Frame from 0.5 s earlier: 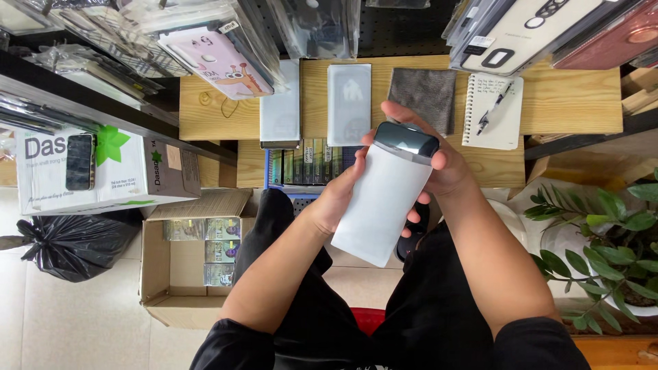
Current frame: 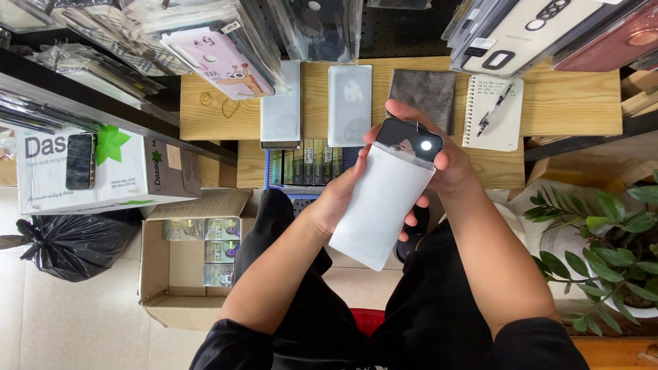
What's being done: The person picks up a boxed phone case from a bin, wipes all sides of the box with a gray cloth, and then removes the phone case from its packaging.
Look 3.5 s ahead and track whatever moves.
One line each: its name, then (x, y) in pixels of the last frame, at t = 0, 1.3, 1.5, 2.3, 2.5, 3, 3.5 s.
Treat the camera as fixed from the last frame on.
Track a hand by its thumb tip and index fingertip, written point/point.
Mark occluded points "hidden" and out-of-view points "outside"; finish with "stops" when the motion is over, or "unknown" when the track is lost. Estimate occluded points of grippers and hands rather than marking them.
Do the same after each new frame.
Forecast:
white paper sleeve: (381, 207) (391, 215) (388, 212) (369, 249) (359, 245) (344, 250) (318, 232)
black glass screen protector with gorilla print: (408, 141) (474, 110) (467, 117) (379, 186) (368, 186) (352, 189) (319, 166)
left hand: (357, 157)/(421, 171) (380, 210)/(430, 196) (381, 200)/(434, 196) (347, 151)/(410, 174) (334, 157)/(399, 166) (324, 166)/(378, 165) (290, 153)/(333, 145)
right hand: (448, 172)/(388, 102) (553, 80)/(508, 43) (545, 82)/(499, 49) (422, 148)/(380, 123) (414, 122)/(412, 110) (380, 193)/(374, 130) (335, 235)/(309, 192)

